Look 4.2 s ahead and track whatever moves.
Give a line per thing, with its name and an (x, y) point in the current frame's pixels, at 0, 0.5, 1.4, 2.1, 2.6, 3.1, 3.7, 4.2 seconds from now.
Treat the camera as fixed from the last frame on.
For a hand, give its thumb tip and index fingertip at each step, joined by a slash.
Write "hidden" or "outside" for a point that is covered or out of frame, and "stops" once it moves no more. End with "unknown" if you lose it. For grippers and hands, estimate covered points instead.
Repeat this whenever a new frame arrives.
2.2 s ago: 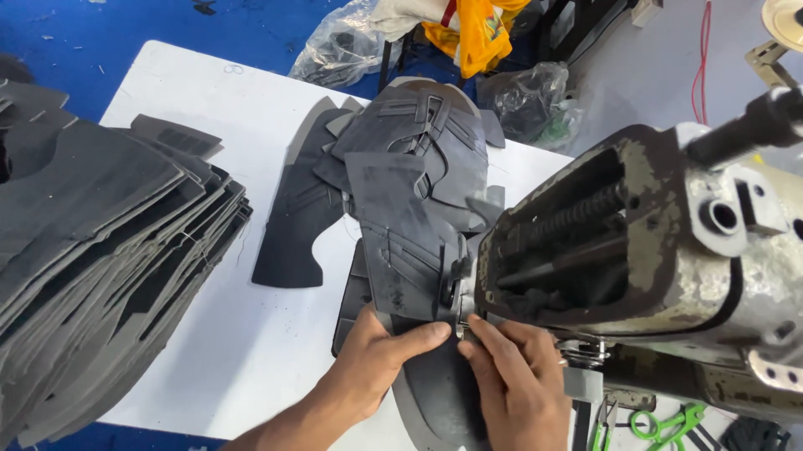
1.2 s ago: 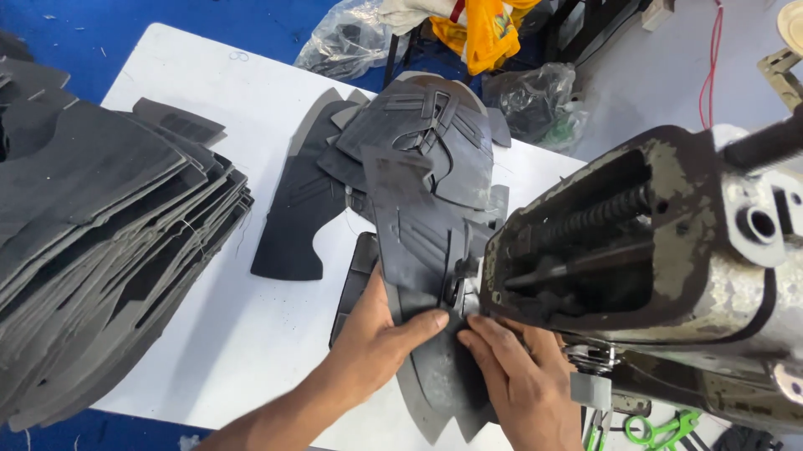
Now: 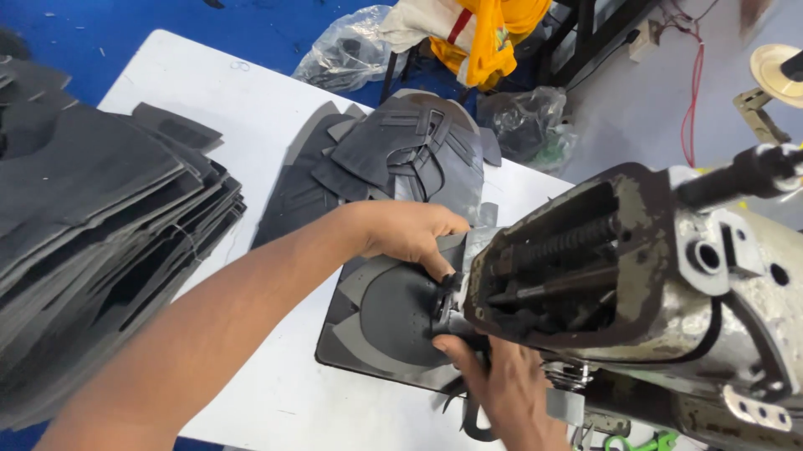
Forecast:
black shoe upper with stitched trim: (420, 307) (421, 307) (428, 323) (410, 335) (395, 346) (405, 342) (405, 314) (399, 299)
left hand: (439, 287)/(468, 264) (344, 294)/(391, 292) (421, 317)/(421, 291) (430, 304)/(435, 231) (413, 348)/(415, 281) (412, 343)/(415, 271) (419, 292)/(426, 224) (393, 309)/(381, 273)
right hand: (450, 341)/(481, 310) (477, 346)/(462, 325) (447, 349)/(448, 316) (438, 362)/(448, 333) (433, 369)/(440, 334) (420, 375)/(439, 336) (433, 340)/(441, 319) (440, 369)/(451, 335)

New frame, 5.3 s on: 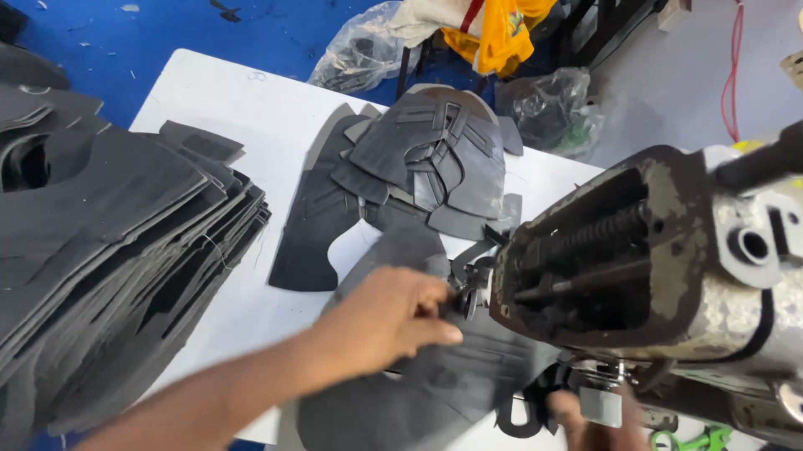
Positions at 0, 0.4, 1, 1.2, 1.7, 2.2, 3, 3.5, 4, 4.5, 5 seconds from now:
black shoe upper with stitched trim: (433, 357) (461, 371) (461, 374) (464, 368) (447, 346) (441, 325) (431, 291) (421, 277) (416, 269) (417, 320) (423, 321)
left hand: (457, 342)/(449, 310) (470, 333)/(445, 347) (467, 358)/(438, 345) (465, 342)/(445, 312) (433, 343)/(432, 335) (435, 318)/(438, 314) (462, 334)/(445, 311) (466, 323)/(443, 298) (472, 319)/(440, 306) (442, 315)/(426, 300) (457, 326)/(431, 327)
right hand: (555, 397)/(590, 374) (454, 417)/(502, 347) (434, 434)/(493, 361) (447, 424)/(500, 357) (453, 377)/(504, 322) (460, 349)/(506, 301) (517, 316)/(514, 294) (539, 298)/(552, 272) (523, 320)/(531, 311) (449, 358)/(489, 317) (486, 371)/(504, 329)

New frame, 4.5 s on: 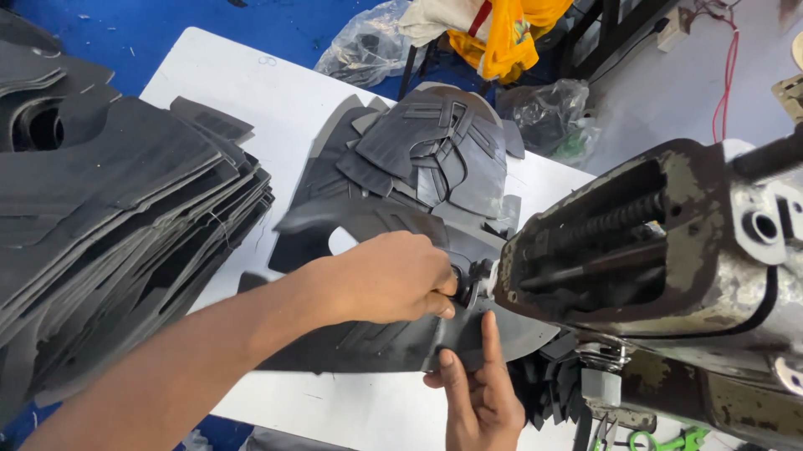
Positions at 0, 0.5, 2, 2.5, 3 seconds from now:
black shoe upper with stitched trim: (420, 319) (426, 321) (448, 255) (452, 252) (460, 244)
left hand: (447, 315)/(432, 301) (462, 327)/(436, 327) (460, 314)/(467, 261) (453, 296)/(463, 241) (465, 268)/(466, 238)
right hand: (449, 359)/(490, 321) (485, 373)/(504, 334) (503, 356)/(527, 315) (528, 359)/(511, 324) (536, 318)/(530, 289)

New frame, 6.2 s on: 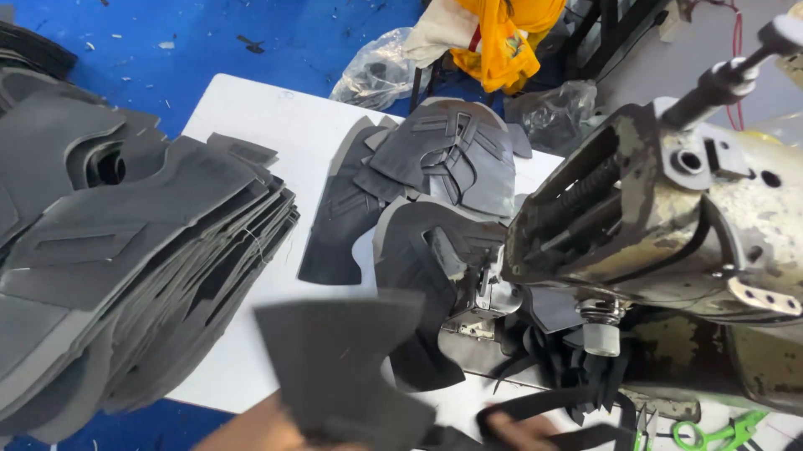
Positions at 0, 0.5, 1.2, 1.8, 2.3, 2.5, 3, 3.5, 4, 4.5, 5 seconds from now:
black shoe upper: (364, 388) (439, 334) (442, 336) (434, 343) (430, 346) (429, 348) (426, 342) (428, 337) (434, 332) (434, 328) (436, 325)
black U-shaped trim strip: hidden hidden (603, 415) (480, 375) (474, 384) (473, 387) (471, 381) (461, 350) (460, 346) (458, 341) (461, 347)
left hand: (381, 438)/(390, 361) (437, 322)/(443, 309) (438, 388)/(456, 364) (447, 402)/(449, 370) (446, 400)/(452, 384) (444, 400)/(447, 383) (443, 390)/(445, 376) (445, 383)/(449, 364) (451, 385)/(452, 351) (452, 378)/(455, 348) (458, 373)/(461, 347)

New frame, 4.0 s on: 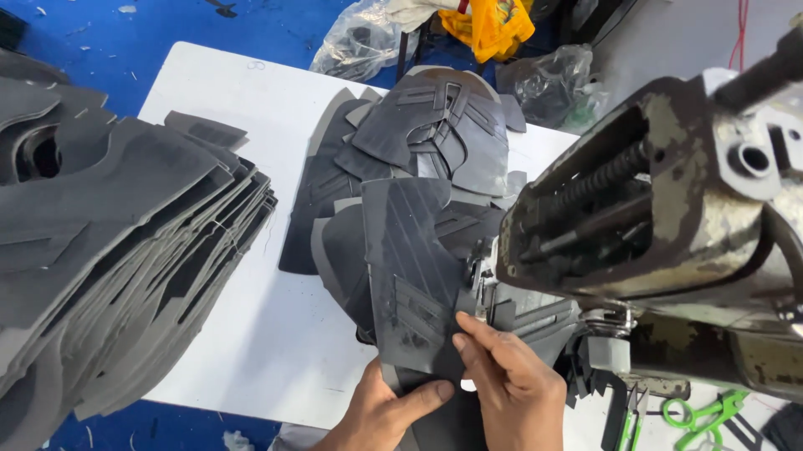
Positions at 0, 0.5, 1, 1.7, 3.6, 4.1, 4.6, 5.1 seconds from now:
black shoe upper: (427, 326) (426, 321) (429, 321) (440, 325) (439, 322) (448, 330) (446, 327) (433, 385)
black U-shaped trim strip: (454, 345) (452, 339) (455, 347) (468, 360) (478, 373) (489, 381) (487, 375) (453, 413)
left hand: (444, 387)/(446, 349) (446, 380)/(449, 345) (452, 376)/(456, 346) (455, 382)/(456, 352) (452, 373)/(451, 334) (463, 380)/(463, 347) (461, 381)/(459, 344) (443, 418)/(449, 374)
right hand: (461, 345)/(466, 318) (461, 335)/(463, 310) (466, 326)/(469, 309) (565, 295)/(564, 278) unknown

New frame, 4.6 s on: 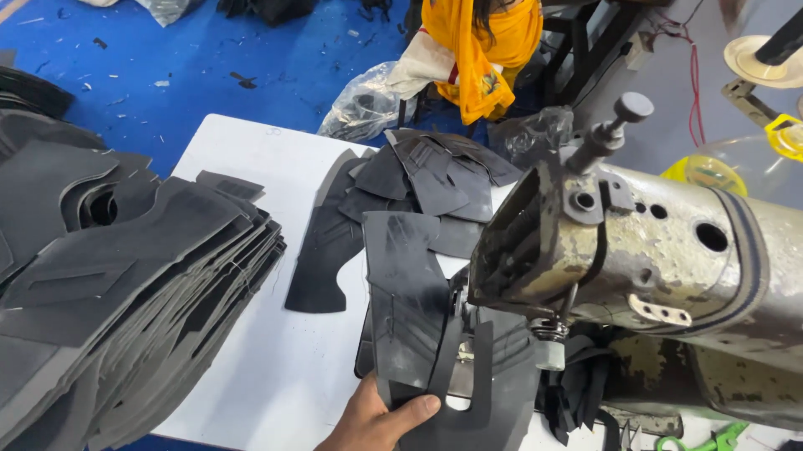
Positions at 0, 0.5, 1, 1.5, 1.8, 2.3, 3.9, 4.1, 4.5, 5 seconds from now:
black shoe upper: (420, 351) (408, 405) (384, 419) (374, 397) (373, 397) (337, 369) (328, 350) (322, 350) (319, 360) (328, 322)
black U-shaped trim strip: (457, 395) (426, 432) outside outside outside (329, 410) (311, 391) (308, 391) (300, 399) (300, 353)
green scissors: (709, 441) (709, 441) (709, 441) (709, 441) (709, 441) (709, 441) hidden hidden (428, 424) (413, 434)
left hand: (432, 399)/(433, 367) (414, 433)/(422, 394) outside/(365, 440) outside/(355, 424) outside/(356, 440) (303, 401)/(318, 340) (291, 374)/(299, 307) (286, 374)/(294, 307) (276, 385)/(296, 318) (282, 325)/(302, 268)

